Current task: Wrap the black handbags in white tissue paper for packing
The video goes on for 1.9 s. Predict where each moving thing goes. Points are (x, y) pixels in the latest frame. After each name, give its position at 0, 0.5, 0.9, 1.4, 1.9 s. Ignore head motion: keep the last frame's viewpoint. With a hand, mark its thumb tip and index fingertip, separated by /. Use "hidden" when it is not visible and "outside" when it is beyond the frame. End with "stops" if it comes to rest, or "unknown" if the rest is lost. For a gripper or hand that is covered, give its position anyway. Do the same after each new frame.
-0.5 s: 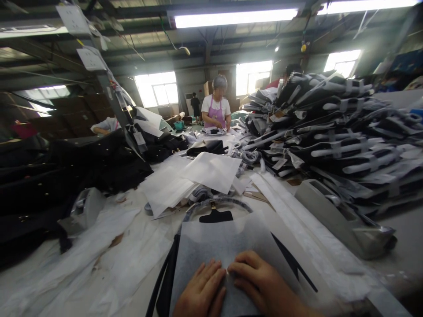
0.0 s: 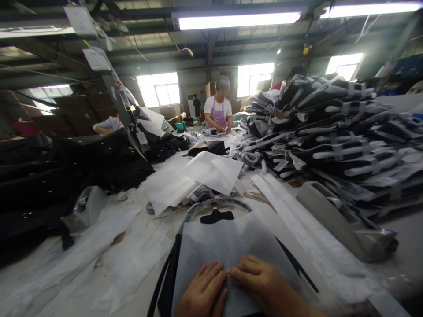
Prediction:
left hand: (221, 291)/(225, 273) (223, 293)/(227, 275) (225, 292)/(228, 275) (224, 292)/(227, 272) (226, 300)/(227, 273)
right hand: (235, 280)/(230, 284) (236, 282)/(228, 283) (236, 284)/(226, 284) (237, 278)/(229, 280) (238, 286)/(223, 260)

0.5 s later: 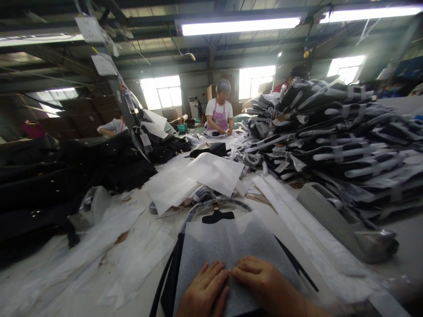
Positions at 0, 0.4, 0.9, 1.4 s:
right hand: (237, 280)/(229, 281) (237, 282)/(227, 281) (237, 275)/(230, 278) (239, 283)/(225, 259)

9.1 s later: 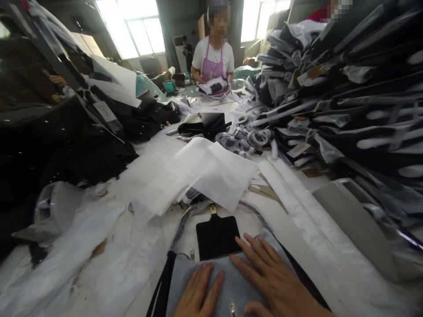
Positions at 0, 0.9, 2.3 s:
black handbag: (228, 286) (226, 296) outside
white tissue paper sheet: (230, 292) (230, 313) outside
right hand: (246, 304)/(233, 260) (214, 231)/(217, 220) (237, 315)/(223, 299)

